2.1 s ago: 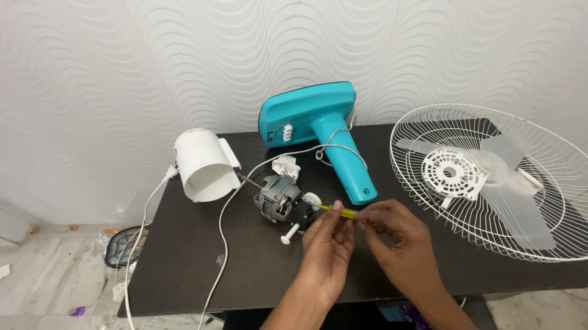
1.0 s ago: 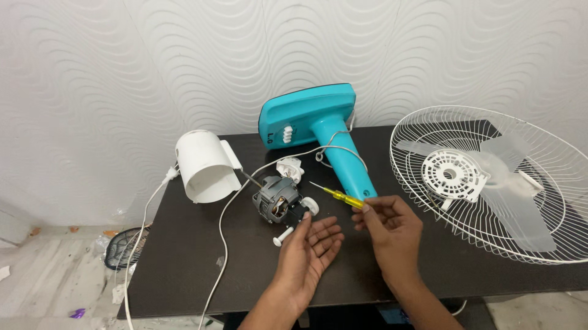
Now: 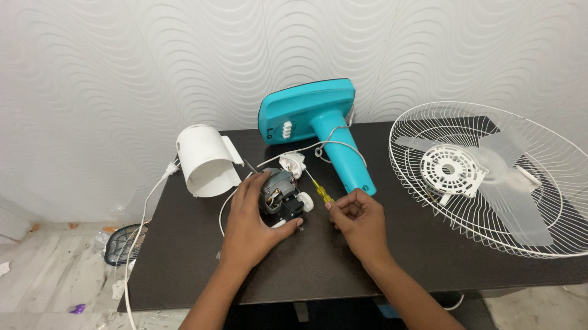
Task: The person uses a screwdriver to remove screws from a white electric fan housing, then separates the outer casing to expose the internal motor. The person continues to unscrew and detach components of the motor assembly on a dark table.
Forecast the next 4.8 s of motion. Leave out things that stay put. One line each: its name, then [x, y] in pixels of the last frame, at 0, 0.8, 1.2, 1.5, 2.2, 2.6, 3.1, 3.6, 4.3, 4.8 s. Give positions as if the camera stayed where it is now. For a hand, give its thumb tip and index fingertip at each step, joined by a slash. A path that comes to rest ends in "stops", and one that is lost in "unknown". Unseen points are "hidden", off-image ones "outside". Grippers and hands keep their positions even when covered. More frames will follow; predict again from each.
yellow screwdriver: [322, 192] [349, 147] [346, 151] [319, 203] [312, 203] [313, 203] [323, 211] [327, 214] [326, 212] [325, 209]
grey fan motor assembly: [280, 193] [278, 189] [281, 182] stops
left hand: [299, 225]/[266, 172] [294, 222]/[265, 168] [298, 213]/[270, 159] [297, 211]/[270, 166] [318, 205]/[323, 218] [319, 203]/[324, 217] [316, 205]/[326, 210] [321, 201]/[325, 213] [320, 201]/[324, 212] [317, 206]/[326, 202]
right hand: [327, 204]/[336, 208] [336, 169]/[363, 159] [346, 156]/[353, 150] [318, 208]/[314, 191] [328, 215]/[318, 202] [326, 215]/[318, 203] [330, 215]/[328, 204] [329, 223]/[327, 210] [327, 219]/[327, 207] [336, 219]/[333, 210]

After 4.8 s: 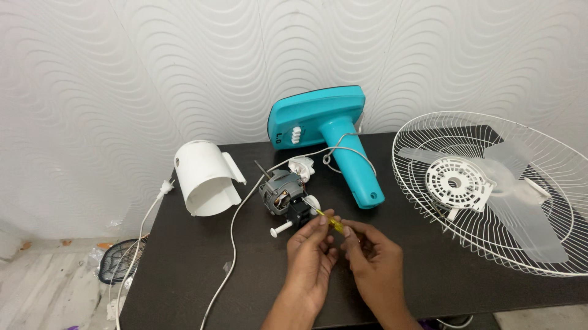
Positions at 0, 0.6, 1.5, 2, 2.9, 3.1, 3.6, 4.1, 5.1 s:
yellow screwdriver: [333, 222] [336, 222] [335, 224] [333, 224] [332, 227] [333, 237] [266, 212] [275, 212] [272, 213]
left hand: [325, 219]/[334, 214] [325, 219]/[334, 217] [327, 224]/[339, 216] [327, 226]/[338, 218] [322, 218]/[336, 214] [321, 222]/[338, 217] [293, 216]/[275, 200] [304, 229]/[276, 191] [306, 228]/[275, 190]
right hand: [345, 232]/[341, 222] [348, 235]/[347, 222] [345, 237]/[346, 223] [347, 238]/[347, 229] [343, 238]/[346, 225] [353, 229]/[353, 223] [303, 208]/[312, 198] stops

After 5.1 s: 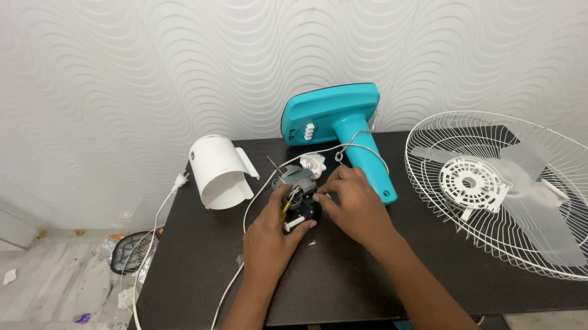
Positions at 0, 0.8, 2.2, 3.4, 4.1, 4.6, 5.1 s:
yellow screwdriver: [285, 207] [286, 207] [360, 243] [359, 241] [351, 222] [335, 219] [333, 217]
small metal screw: hidden [320, 200] hidden hidden [400, 206] stops
left hand: [318, 223]/[288, 185] [313, 223]/[288, 187] [363, 263]/[355, 242] [360, 250]/[354, 238] [327, 219]/[317, 199] [323, 220]/[291, 172] [321, 224]/[293, 175]
right hand: [315, 200]/[321, 195] [324, 202]/[330, 197] [404, 210]/[403, 206] [403, 208]/[409, 199] [350, 233]/[351, 216] [339, 228]/[339, 219] [336, 224]/[335, 220]

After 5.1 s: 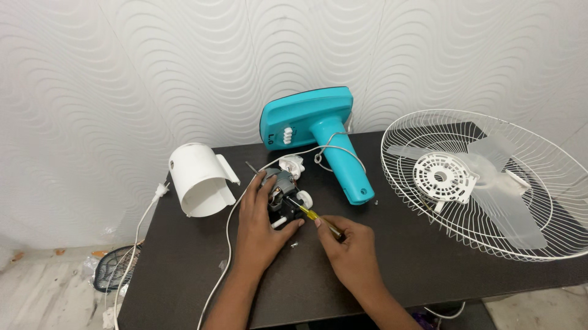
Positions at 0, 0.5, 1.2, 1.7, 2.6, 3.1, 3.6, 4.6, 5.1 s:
yellow screwdriver: [314, 216] [306, 218] [308, 219] [302, 218] [302, 215] [308, 224] [307, 220] [304, 217] [304, 221]
left hand: [303, 224]/[273, 177] [297, 221]/[274, 180] [298, 227]/[278, 183] [298, 226]/[279, 184] [306, 226]/[316, 234] [298, 215]/[310, 224] [282, 225]/[273, 210] [283, 219]/[280, 210] [286, 223]/[279, 212]
right hand: [317, 223]/[316, 220] [307, 233]/[315, 220] [309, 220]/[308, 222] [302, 233]/[308, 218] [314, 232]/[312, 215] [312, 236]/[311, 220] [316, 234]/[316, 218] [314, 233]/[311, 221] [307, 232]/[307, 218]

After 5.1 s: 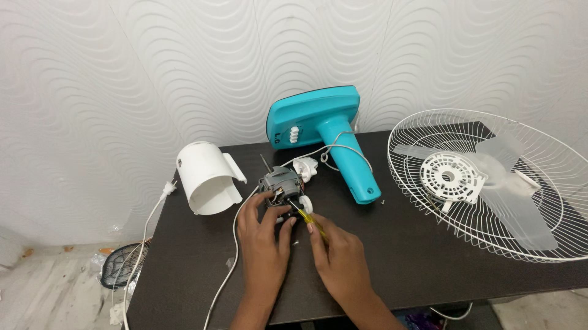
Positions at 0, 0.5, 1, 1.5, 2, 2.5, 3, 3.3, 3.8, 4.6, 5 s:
yellow screwdriver: [309, 219] [298, 213] [301, 215] [300, 211] [309, 221] [305, 215] [305, 213] [313, 216] stops
left hand: [290, 220]/[284, 210] [288, 218]/[285, 213] [287, 219]/[284, 212] [287, 218]/[284, 211] [289, 219]/[285, 210] [289, 220]/[288, 211] [301, 224]/[307, 227] [302, 211]/[313, 224] [300, 209]/[308, 221] stops
right hand: [312, 229]/[311, 216] [309, 235]/[305, 213] [312, 237]/[299, 220] [312, 231]/[305, 213] [310, 230]/[310, 216] [313, 229]/[310, 211] [317, 231]/[309, 207] [316, 229]/[315, 207] [316, 229]/[313, 211] [317, 234]/[315, 219] [318, 234]/[318, 222]

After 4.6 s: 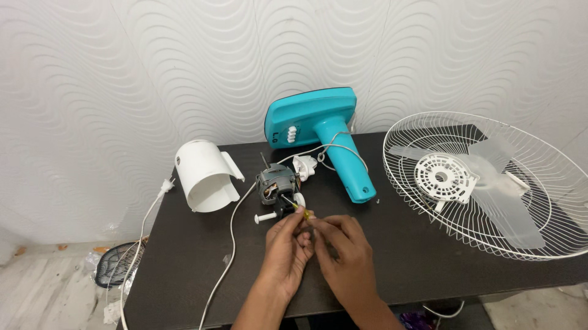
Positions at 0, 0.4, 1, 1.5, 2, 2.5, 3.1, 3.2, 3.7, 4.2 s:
left hand: [298, 207]/[310, 214] [299, 208]/[307, 218] [301, 208]/[306, 220] [303, 210]/[310, 220] [300, 215]/[313, 215] [303, 215]/[311, 220] [294, 223]/[281, 202] [296, 225]/[286, 205] [301, 227]/[285, 202] [304, 229]/[285, 199]
right hand: [315, 233]/[312, 217] [316, 233]/[316, 221] [315, 236]/[315, 223] [317, 234]/[316, 220] [320, 235]/[320, 223] [316, 236]/[319, 222] [324, 232]/[328, 220] [326, 231]/[328, 222] [325, 230]/[326, 219] [324, 230]/[326, 217]

